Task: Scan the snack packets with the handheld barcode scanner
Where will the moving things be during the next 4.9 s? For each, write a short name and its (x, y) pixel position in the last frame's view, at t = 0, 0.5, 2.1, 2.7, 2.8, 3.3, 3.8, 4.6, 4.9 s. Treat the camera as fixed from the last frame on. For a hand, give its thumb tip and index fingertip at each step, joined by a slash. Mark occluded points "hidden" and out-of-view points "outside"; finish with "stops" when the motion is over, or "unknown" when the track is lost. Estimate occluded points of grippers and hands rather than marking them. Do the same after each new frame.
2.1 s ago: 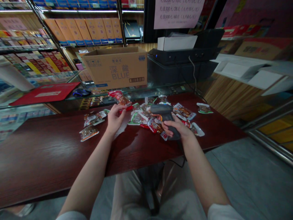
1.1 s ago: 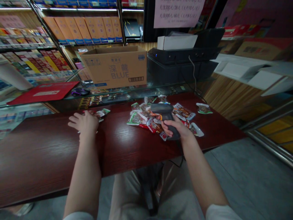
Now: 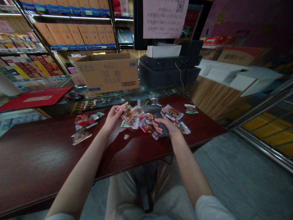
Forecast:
dark gray handheld barcode scanner: (157, 114) (156, 115) (151, 123) (159, 114) (159, 113) (158, 115) (155, 117) (154, 118) (156, 115)
clear brown snack packet: (129, 113) (126, 118) (120, 124) (74, 123) (75, 123) (82, 123) stops
green-edged snack packet: (129, 119) (129, 119) (129, 119) (129, 119) (129, 119) (129, 120) (118, 113) (119, 112) (110, 113)
left hand: (123, 110)/(121, 111) (119, 117)/(116, 114) (104, 109)/(125, 110) (86, 119)/(83, 114) (90, 118)/(85, 115) (128, 125)/(124, 116) (122, 116)/(116, 113) (122, 117)/(121, 112) (105, 113)/(103, 111)
right hand: (154, 120)/(153, 119) (153, 122)/(152, 121) (151, 131)/(151, 128) (157, 119)/(157, 119) (156, 119)/(157, 119) (155, 121)/(154, 120) (153, 123)/(154, 122) (151, 125)/(153, 125) (154, 122)/(153, 120)

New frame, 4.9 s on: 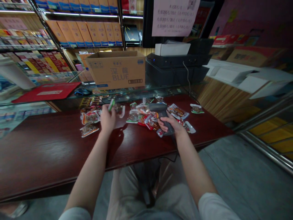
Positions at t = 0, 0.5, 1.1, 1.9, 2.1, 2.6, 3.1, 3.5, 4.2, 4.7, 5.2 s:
dark gray handheld barcode scanner: (163, 113) (168, 127) (162, 117) (157, 123) (158, 123) (157, 124) (158, 122) stops
green-edged snack packet: (117, 109) (106, 116) (86, 129) stops
green-edged snack packet: (133, 119) (133, 119) (132, 116) (131, 117) (124, 116) (89, 128) (100, 141) stops
small green snack packet: (133, 105) (133, 105) (133, 105) (133, 105) (133, 105) (133, 105) (130, 108) (127, 105) (131, 106) (139, 111) (131, 112)
left hand: (112, 109)/(110, 107) (94, 115)/(91, 111) (134, 116)/(129, 113) (130, 108)/(131, 108) (125, 109)/(124, 108) (96, 112)/(92, 106) (134, 109)/(130, 108) (131, 109)/(125, 108) (129, 110)/(126, 110) (135, 113)/(135, 111) (127, 110)/(128, 110)
right hand: (160, 119)/(158, 117) (163, 133)/(161, 129) (158, 122)/(158, 122) (152, 129)/(155, 127) (153, 129)/(155, 127) (153, 129)/(155, 127) (153, 127)/(157, 126) (154, 127)/(156, 126) (154, 128)/(155, 125) (154, 128)/(155, 126) (155, 127)/(158, 127)

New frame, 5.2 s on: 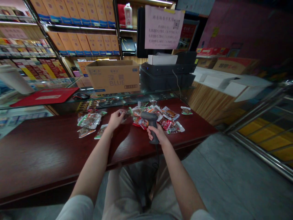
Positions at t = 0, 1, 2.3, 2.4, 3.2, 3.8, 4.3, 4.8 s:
small green snack packet: (127, 114) (105, 119) stops
clear orange-trimmed snack packet: hidden (136, 113) (131, 114) (132, 113) (87, 117) (93, 117) stops
green-edged snack packet: hidden hidden hidden hidden (134, 113) (130, 117) (128, 114) (132, 114)
left hand: (123, 112)/(124, 112) (132, 120)/(135, 113) (125, 117)/(132, 114) (126, 117)/(132, 117) (108, 115)/(102, 110) (129, 118)/(124, 114) (130, 116)/(126, 107) (128, 112)/(129, 107)

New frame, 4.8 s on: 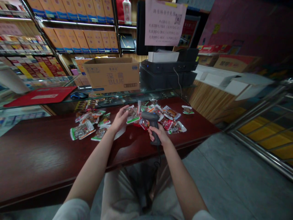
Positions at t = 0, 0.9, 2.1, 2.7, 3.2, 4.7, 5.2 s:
green-edged snack packet: (132, 114) hidden (106, 126) stops
white-edged brown snack packet: hidden (132, 111) (126, 108) (132, 110) (129, 113) (92, 116) (92, 116)
red snack packet: (138, 120) (138, 120) (138, 120) (138, 120) (138, 120) hidden (131, 106)

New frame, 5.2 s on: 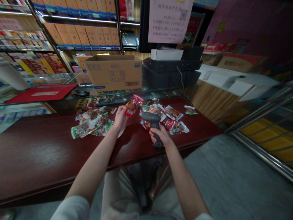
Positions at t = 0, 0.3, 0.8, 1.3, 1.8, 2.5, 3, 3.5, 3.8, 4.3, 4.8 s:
dark gray handheld barcode scanner: (154, 122) (156, 122) (181, 123) (178, 122) (177, 123) (162, 124) (167, 123) (179, 123) stops
red snack packet: (133, 106) (132, 109) (111, 111) (110, 113) (110, 113) (110, 113) (110, 113) hidden hidden hidden hidden
clear snack packet with white edge: hidden hidden (154, 112) (157, 113) (150, 115) (139, 115) (135, 115) (112, 113) (115, 116) stops
clear dark brown snack packet: (145, 124) (145, 124) (145, 124) (145, 124) (145, 124) (145, 124) (145, 124) (145, 124) (154, 129) (144, 115) (150, 112)
left hand: (126, 107)/(125, 109) (125, 107)/(124, 108) (111, 111)/(108, 103) (156, 119)/(157, 110) (145, 112)/(146, 110) (137, 113)/(135, 111) (134, 113)/(132, 110) (113, 112)/(110, 106) (147, 125)/(146, 117) (143, 117)/(135, 112) (142, 111)/(140, 111)
right hand: (150, 128)/(153, 128) (151, 128)/(152, 127) (177, 125)/(178, 129) (173, 125)/(174, 126) (173, 125)/(171, 125) (158, 128)/(160, 131) (163, 129)/(163, 128) (175, 128)/(175, 128) (175, 128)/(173, 127) stops

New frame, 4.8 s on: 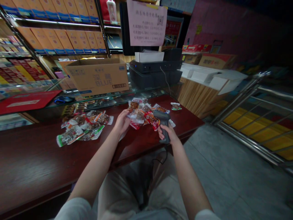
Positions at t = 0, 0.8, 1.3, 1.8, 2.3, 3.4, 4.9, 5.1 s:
dark gray handheld barcode scanner: (163, 120) (161, 121) (163, 121) (164, 120) (163, 120) (163, 121) (170, 120) (170, 120)
clear dark brown snack packet: (135, 111) (138, 113) (114, 111) (115, 116) (115, 116) (115, 116) hidden hidden
clear silvery snack packet: hidden hidden hidden (136, 112) (143, 105) hidden (114, 121) (114, 121)
left hand: (129, 111)/(128, 112) (135, 112)/(131, 114) (111, 109)/(110, 109) (135, 112)/(133, 109) (142, 109)/(140, 108) unknown
right hand: (160, 126)/(159, 124) (157, 127)/(161, 130) (159, 126)/(160, 126) (160, 124)/(159, 123) (160, 124)/(158, 123) (160, 125)/(159, 124) (166, 124)/(164, 123) (166, 124)/(167, 126)

